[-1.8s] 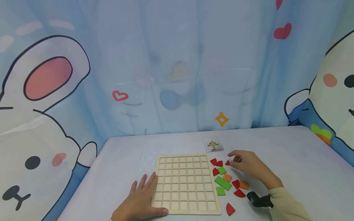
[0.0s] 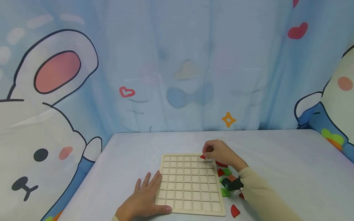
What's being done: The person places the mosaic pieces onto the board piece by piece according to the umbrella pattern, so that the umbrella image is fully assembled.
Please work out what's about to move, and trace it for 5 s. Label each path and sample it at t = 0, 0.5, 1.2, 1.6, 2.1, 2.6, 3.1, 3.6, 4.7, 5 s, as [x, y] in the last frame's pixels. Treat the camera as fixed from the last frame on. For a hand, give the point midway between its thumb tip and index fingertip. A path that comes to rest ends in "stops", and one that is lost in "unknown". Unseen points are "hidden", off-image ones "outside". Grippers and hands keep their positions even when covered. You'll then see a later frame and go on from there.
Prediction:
small red triangle tile: [203, 157] [191, 160] [188, 164] stops
red quarter-circle tile: [225, 166] [225, 166] [225, 166] [225, 166] [225, 166] [225, 166] [225, 166] [225, 166] [224, 160] [214, 157]
right hand: [213, 153] [202, 156] [197, 159] [196, 161] [196, 161] [205, 156] [226, 152] [232, 161] [233, 156] [224, 153]

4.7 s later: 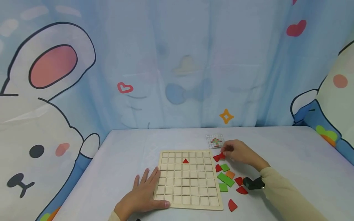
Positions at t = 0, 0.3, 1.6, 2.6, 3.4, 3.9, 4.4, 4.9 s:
red quarter-circle tile: [222, 156] [212, 153] [181, 162] [178, 168] stops
right hand: [230, 152] [222, 149] [192, 158] [189, 163] [189, 165] [193, 162] [207, 155] [221, 155]

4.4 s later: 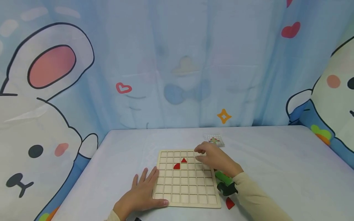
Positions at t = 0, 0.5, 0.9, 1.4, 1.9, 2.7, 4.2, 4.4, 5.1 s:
green square tile: [223, 166] [223, 166] [223, 166] [222, 166] [224, 164] [210, 159] [184, 166] stops
right hand: [205, 154] [219, 154] [228, 162] [230, 165] [232, 160] [219, 155] [195, 162] stops

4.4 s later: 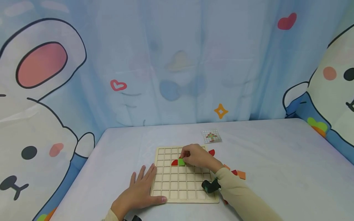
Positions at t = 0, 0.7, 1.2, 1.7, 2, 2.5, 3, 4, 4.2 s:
right hand: [192, 158] [192, 159] [192, 160] [199, 155] [209, 148] [220, 147] [220, 152] [217, 145] [216, 145]

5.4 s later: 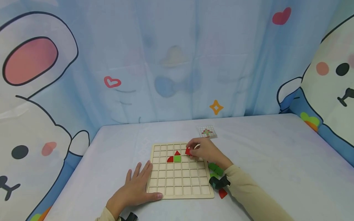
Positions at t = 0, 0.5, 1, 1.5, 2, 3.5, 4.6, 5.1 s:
red quarter-circle tile: [188, 152] [186, 156] [184, 159] stops
red quarter-circle tile: hidden hidden hidden hidden hidden hidden [197, 154] [178, 158]
right hand: [198, 149] [196, 153] [195, 155] [195, 156] [198, 153] [217, 158] [206, 151] [188, 155]

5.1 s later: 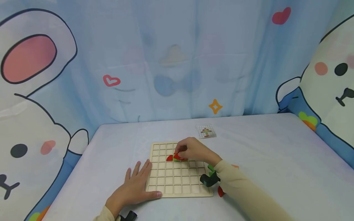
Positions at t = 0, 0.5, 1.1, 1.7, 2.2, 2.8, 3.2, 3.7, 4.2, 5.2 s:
red quarter-circle tile: [177, 157] [165, 162] [161, 165] stops
green square tile: [211, 167] [211, 167] [211, 167] [211, 167] [211, 167] [211, 167] [211, 167] [212, 167] [213, 166] [187, 161]
right hand: [188, 153] [177, 160] [172, 161] [171, 162] [178, 157] [201, 154] [212, 158] [217, 165] [220, 166] [197, 157]

